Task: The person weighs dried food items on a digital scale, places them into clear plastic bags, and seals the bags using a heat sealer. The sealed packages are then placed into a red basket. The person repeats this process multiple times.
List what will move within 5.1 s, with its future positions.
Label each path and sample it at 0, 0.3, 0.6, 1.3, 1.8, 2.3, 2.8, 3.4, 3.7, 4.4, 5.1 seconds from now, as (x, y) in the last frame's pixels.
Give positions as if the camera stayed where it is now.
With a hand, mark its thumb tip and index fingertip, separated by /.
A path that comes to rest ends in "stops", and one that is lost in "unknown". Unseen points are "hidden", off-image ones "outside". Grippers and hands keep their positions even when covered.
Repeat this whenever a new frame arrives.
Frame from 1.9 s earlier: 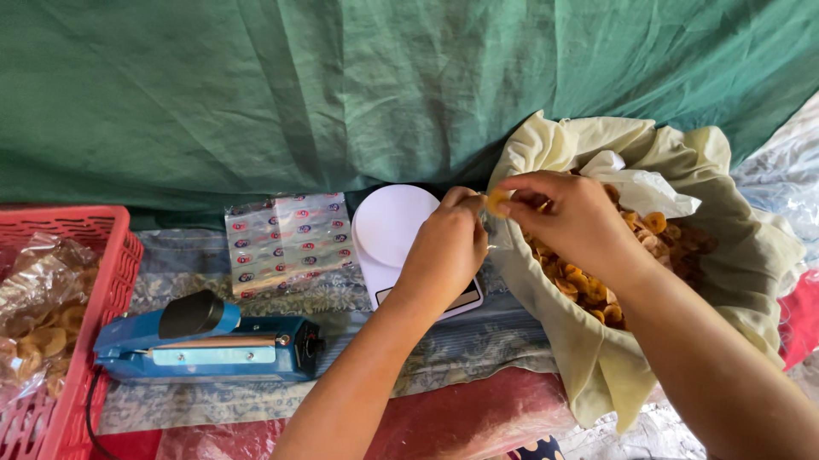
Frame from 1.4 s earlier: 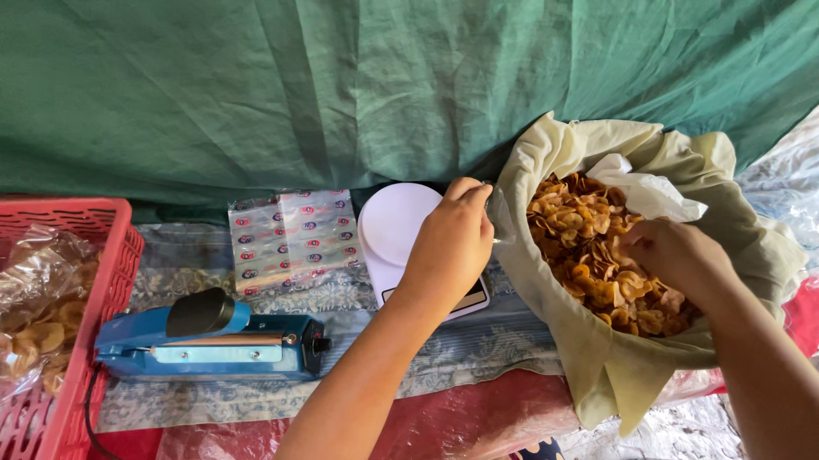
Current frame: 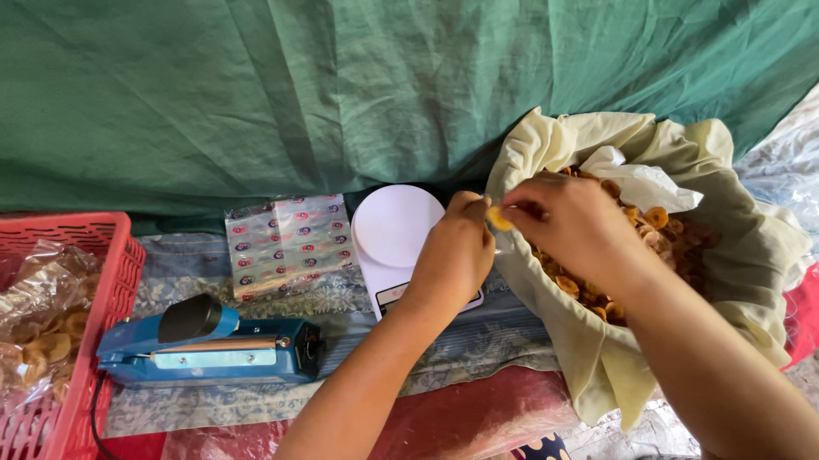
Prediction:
small clear plastic bag: (494, 233) (473, 201) (458, 191) (472, 198) (477, 201) (474, 198) (473, 202) (478, 206) (471, 198) stops
left hand: (487, 226)/(489, 205) (459, 200)/(459, 171) (446, 185)/(443, 156) (460, 203)/(458, 169) stops
right hand: (504, 216)/(508, 201) (557, 232)/(564, 226) (579, 247)/(583, 243) (541, 197)/(545, 187) (578, 200)/(580, 190) (543, 189)/(547, 181) (562, 227)/(577, 215) (501, 189)/(514, 181) (527, 183)/(534, 177) (523, 175)/(525, 169) (545, 202)/(550, 195)

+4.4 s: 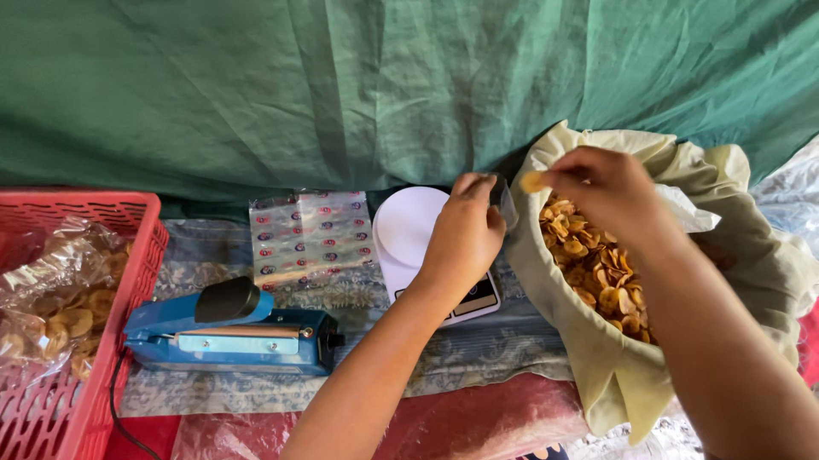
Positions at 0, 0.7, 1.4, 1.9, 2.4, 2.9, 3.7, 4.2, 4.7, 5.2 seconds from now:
golden dried chip: hidden hidden hidden hidden hidden hidden hidden hidden (622, 236) (497, 212)
right hand: (552, 183)/(554, 178) (566, 212)/(570, 206) (602, 222)/(610, 216) (576, 186)/(571, 175) (557, 251)/(541, 224) (589, 216)/(576, 199) (614, 236)/(611, 230) (631, 259)/(640, 248) (634, 231)/(628, 224) (529, 193)/(527, 174)

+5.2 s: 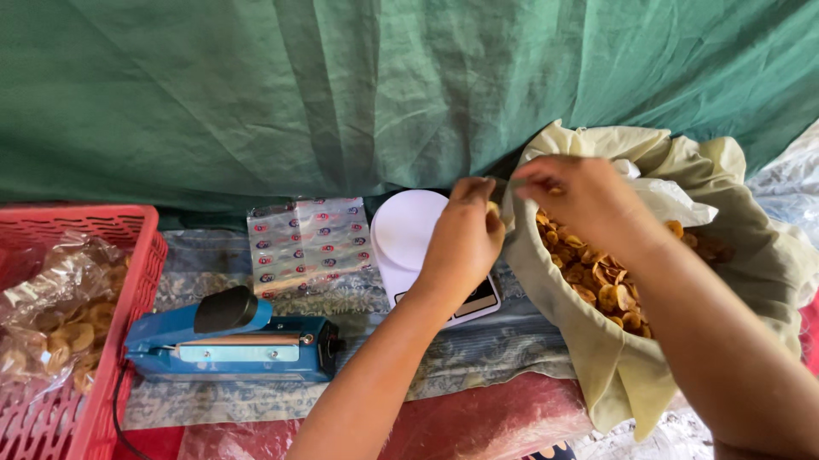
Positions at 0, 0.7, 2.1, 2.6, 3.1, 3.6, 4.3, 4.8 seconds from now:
left hand: (490, 215)/(493, 181) (488, 215)/(488, 182) (482, 211)/(482, 177) (477, 209)/(476, 179) (479, 207)/(478, 176) stops
right hand: (524, 192)/(522, 173) (595, 193)/(595, 182) (555, 178)/(552, 177) (582, 164)/(581, 163) (609, 195)/(590, 198) (574, 174)/(569, 166) (570, 200)/(577, 188) (547, 172)/(538, 161)

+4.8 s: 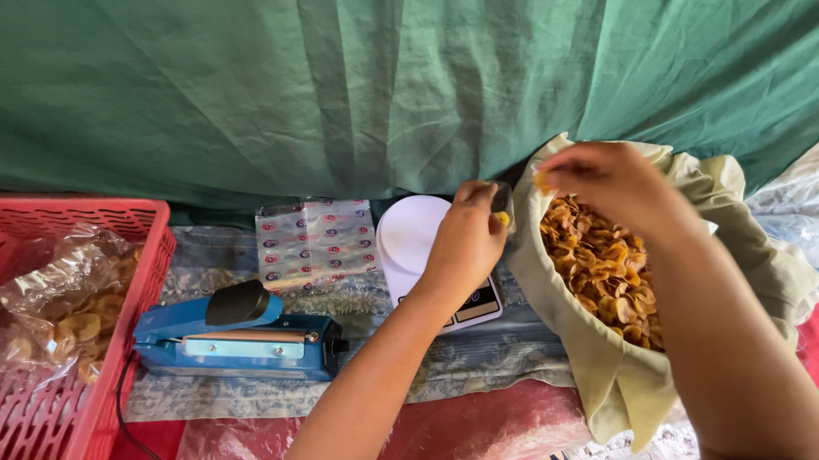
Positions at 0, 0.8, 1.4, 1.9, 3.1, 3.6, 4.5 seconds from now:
small clear plastic bag: (503, 210) (495, 204) (495, 206) (496, 205) (478, 208) stops
left hand: (496, 216)/(495, 184) (487, 213)/(485, 182) (486, 212)/(486, 181) (487, 212)/(486, 183) (457, 210)/(458, 184) stops
right hand: (556, 181)/(547, 170) (597, 181)/(595, 183) (596, 212)/(593, 202) (538, 174)/(536, 161) (580, 247)/(584, 236) (604, 230)/(585, 224) (605, 203)/(598, 205)

